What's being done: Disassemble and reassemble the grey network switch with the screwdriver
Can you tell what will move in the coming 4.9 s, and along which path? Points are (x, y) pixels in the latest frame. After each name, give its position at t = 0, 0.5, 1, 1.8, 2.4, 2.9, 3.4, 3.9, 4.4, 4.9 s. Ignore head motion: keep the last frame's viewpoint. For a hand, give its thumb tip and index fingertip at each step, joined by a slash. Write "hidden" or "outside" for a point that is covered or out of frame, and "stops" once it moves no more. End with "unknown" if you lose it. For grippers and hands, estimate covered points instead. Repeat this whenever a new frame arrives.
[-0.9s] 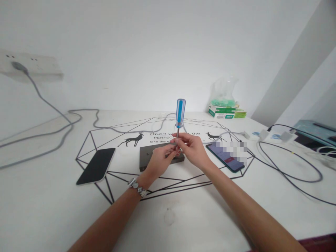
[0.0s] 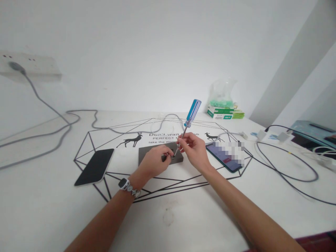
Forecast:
blue-handled screwdriver: (187, 124) (189, 137) (180, 143) (186, 142) (182, 144) (182, 144) (182, 144) (181, 143) (182, 142) (187, 117)
grey network switch body with circuit board: (161, 155) (160, 154) (161, 155) (169, 169) (167, 176) (167, 176) (167, 176) (167, 174) (165, 174) (167, 178)
left hand: (168, 156)/(173, 157) (167, 162)/(175, 163) (164, 152)/(160, 144) (171, 153)/(169, 147) (171, 158)/(178, 154) (171, 161)/(178, 156) (170, 160)/(179, 155) (170, 153)/(174, 146) (177, 153)/(174, 151) (171, 148)/(174, 148)
right hand: (180, 139)/(180, 140) (183, 146)/(184, 149) (175, 151)/(177, 157) (181, 147)/(184, 153) (180, 149)/(181, 155) (180, 149)/(181, 155) (179, 149)/(181, 155) (179, 148)/(180, 155) (181, 146)/(181, 153) (180, 128)/(179, 131)

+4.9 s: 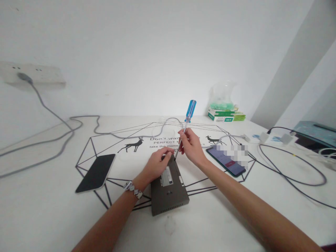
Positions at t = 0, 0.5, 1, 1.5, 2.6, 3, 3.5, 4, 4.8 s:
blue-handled screwdriver: (187, 122) (187, 126) (181, 127) (181, 127) (181, 127) (181, 127) (181, 128) (180, 129) (184, 127)
left hand: (171, 152)/(175, 153) (175, 154)/(179, 154) (178, 156)/(181, 155) (179, 156)/(181, 155) (179, 157)/(181, 159) (180, 156)/(182, 157) (180, 157)/(182, 161) (180, 156)/(182, 159) (179, 157)/(183, 155)
right hand: (180, 132)/(180, 136) (182, 138)/(178, 131) (180, 141)/(175, 131) (180, 142)/(175, 132) (179, 141)/(174, 139) (178, 140)/(181, 141) (179, 140)/(177, 142) (178, 140)/(176, 143) (182, 139)/(176, 135)

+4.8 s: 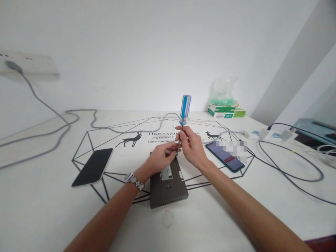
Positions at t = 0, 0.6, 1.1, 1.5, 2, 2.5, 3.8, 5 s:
right hand: (181, 133)/(175, 130) (180, 133)/(174, 130) (177, 135)/(178, 136) (177, 136)/(174, 133) (179, 136)/(175, 130) (176, 134)/(179, 136) (180, 133)/(177, 131) (180, 134)/(175, 130)

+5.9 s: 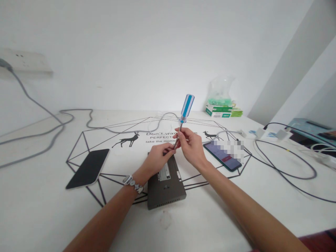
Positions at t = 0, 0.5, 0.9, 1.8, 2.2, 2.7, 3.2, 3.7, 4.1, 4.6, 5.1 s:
blue-handled screwdriver: (183, 120) (192, 122) (203, 144) (202, 147) (202, 147) (204, 149) (200, 146) (191, 145) (183, 146) (182, 155) (198, 186)
grey network switch body with circuit board: (166, 178) (166, 178) (165, 177) (170, 177) (170, 177) (170, 177) (172, 177) (172, 176) (172, 176) (172, 176) (168, 169)
left hand: (176, 151)/(178, 152) (169, 146)/(170, 146) (154, 138)/(164, 146) (166, 158)/(166, 159) (167, 156)/(167, 157) (167, 154)/(167, 156) (172, 153)/(172, 155) (146, 157)/(147, 159) (151, 152)/(153, 149) (166, 155)/(159, 147) (157, 149)/(154, 138)
right hand: (179, 132)/(175, 131) (179, 136)/(177, 135) (185, 148)/(191, 148) (186, 151)/(193, 149) (185, 148)/(193, 149) (190, 148)/(195, 150) (187, 149)/(190, 151) (184, 149)/(188, 153) (186, 158)/(185, 158) (187, 164)/(189, 162) (177, 161)/(179, 159)

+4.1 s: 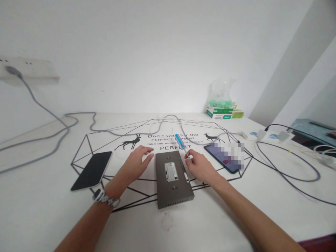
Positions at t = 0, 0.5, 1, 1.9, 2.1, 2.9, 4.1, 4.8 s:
blue-handled screwdriver: (184, 148) (183, 157) (199, 188) (199, 188) (199, 188) (199, 188) (199, 188) (187, 160)
grey network switch body with circuit board: (173, 178) (173, 178) (170, 171) (174, 166) (173, 168) (172, 172) (177, 185) (179, 185)
grey metal switch cover: hidden hidden hidden (173, 154) (171, 162) (195, 141) (157, 150) (160, 150)
left hand: (153, 155)/(154, 152) (168, 158)/(161, 150) (159, 151)/(155, 141) (147, 143)/(159, 139) (161, 149)/(171, 150) (167, 159)/(166, 156) (164, 174)/(162, 160) (169, 171)/(162, 157)
right hand: (187, 160)/(187, 160) (188, 166)/(190, 164) (178, 163)/(180, 161) (182, 166)/(182, 156) unknown

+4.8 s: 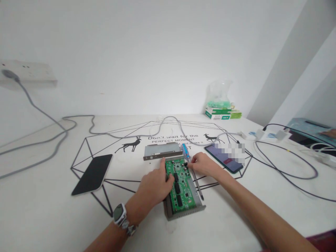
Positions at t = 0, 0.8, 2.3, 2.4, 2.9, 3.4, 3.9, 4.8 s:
blue-handled screwdriver: (190, 161) (175, 116) (169, 132) (168, 132) stops
left hand: (171, 173)/(164, 159) (174, 148)/(177, 147) (169, 155)/(171, 155) (169, 155)/(171, 155) (169, 155)/(170, 155) (169, 155)/(170, 155) (169, 154)/(173, 151) (169, 153)/(173, 151)
right hand: (188, 164)/(193, 168) (169, 131)/(172, 128) (168, 143)/(168, 138) (167, 143)/(168, 139) (164, 133)/(171, 135) (164, 133)/(171, 136) (165, 135)/(167, 136) (165, 134)/(166, 135)

